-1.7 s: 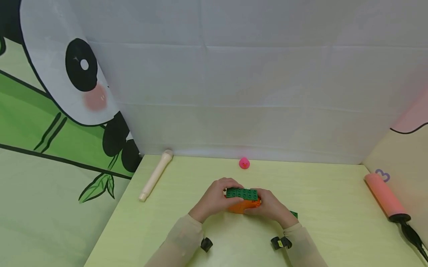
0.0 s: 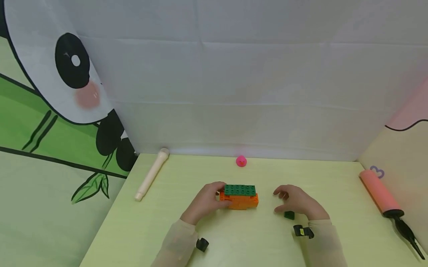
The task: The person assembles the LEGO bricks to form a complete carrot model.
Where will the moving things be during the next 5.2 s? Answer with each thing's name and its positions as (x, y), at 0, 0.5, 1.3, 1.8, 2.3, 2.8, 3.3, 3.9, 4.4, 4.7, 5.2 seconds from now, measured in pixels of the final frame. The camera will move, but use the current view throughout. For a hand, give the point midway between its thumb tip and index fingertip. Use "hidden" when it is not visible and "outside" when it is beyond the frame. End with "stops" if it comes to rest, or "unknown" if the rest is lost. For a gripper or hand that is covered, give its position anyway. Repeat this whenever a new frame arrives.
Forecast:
orange and green LEGO carrot model: (239, 198) (239, 198) (239, 198) (241, 193) (241, 194) (241, 194) (242, 193) (242, 193) (244, 191) (244, 192) (247, 188)
small green LEGO brick: (290, 215) (289, 211) (274, 191) (262, 182) (258, 183) (257, 183) (258, 183) (258, 184) (260, 182) (260, 182) (265, 176)
left hand: (226, 196) (225, 198) (226, 197) (227, 193) (228, 193) (228, 193) (228, 192) (228, 192) (230, 191) (229, 190) (223, 178)
right hand: (268, 203) (281, 211) (263, 191) (250, 185) (247, 185) (245, 185) (246, 185) (246, 186) (243, 189) (241, 191) (245, 188)

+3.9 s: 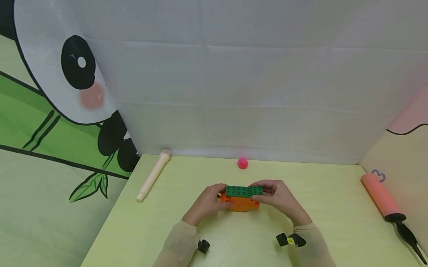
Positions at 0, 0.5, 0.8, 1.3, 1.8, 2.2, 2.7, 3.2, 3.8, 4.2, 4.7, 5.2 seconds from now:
orange and green LEGO carrot model: (241, 200) (243, 197) (243, 198) (247, 194) (257, 190) (259, 190) (257, 195) (253, 198) (249, 196) stops
small green LEGO brick: (257, 191) (259, 189) (259, 189) (263, 185) (274, 180) (276, 180) (274, 185) (271, 190) (266, 188) stops
small green LEGO brick: hidden hidden hidden hidden (236, 190) (238, 190) (233, 192) (226, 183) (231, 183) (234, 184) stops
left hand: (227, 198) (229, 196) (229, 195) (223, 183) (232, 191) (236, 192) (230, 192) (222, 183) (227, 183) (230, 184) (234, 184) (234, 184)
right hand: (245, 192) (242, 195) (241, 197) (245, 194) (256, 190) (258, 189) (255, 194) (251, 198) (249, 195) stops

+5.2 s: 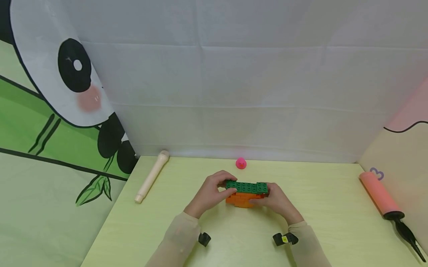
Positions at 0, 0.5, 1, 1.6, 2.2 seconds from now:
orange and green LEGO carrot model: (245, 196) (245, 196) (247, 191) (247, 191) (244, 187)
small green LEGO brick: (262, 188) (262, 188) (264, 182) (263, 183) (258, 169)
small green LEGO brick: (231, 185) (231, 185) (233, 180) (233, 181) (230, 169)
right hand: (245, 196) (244, 197) (247, 191) (257, 194) (253, 188)

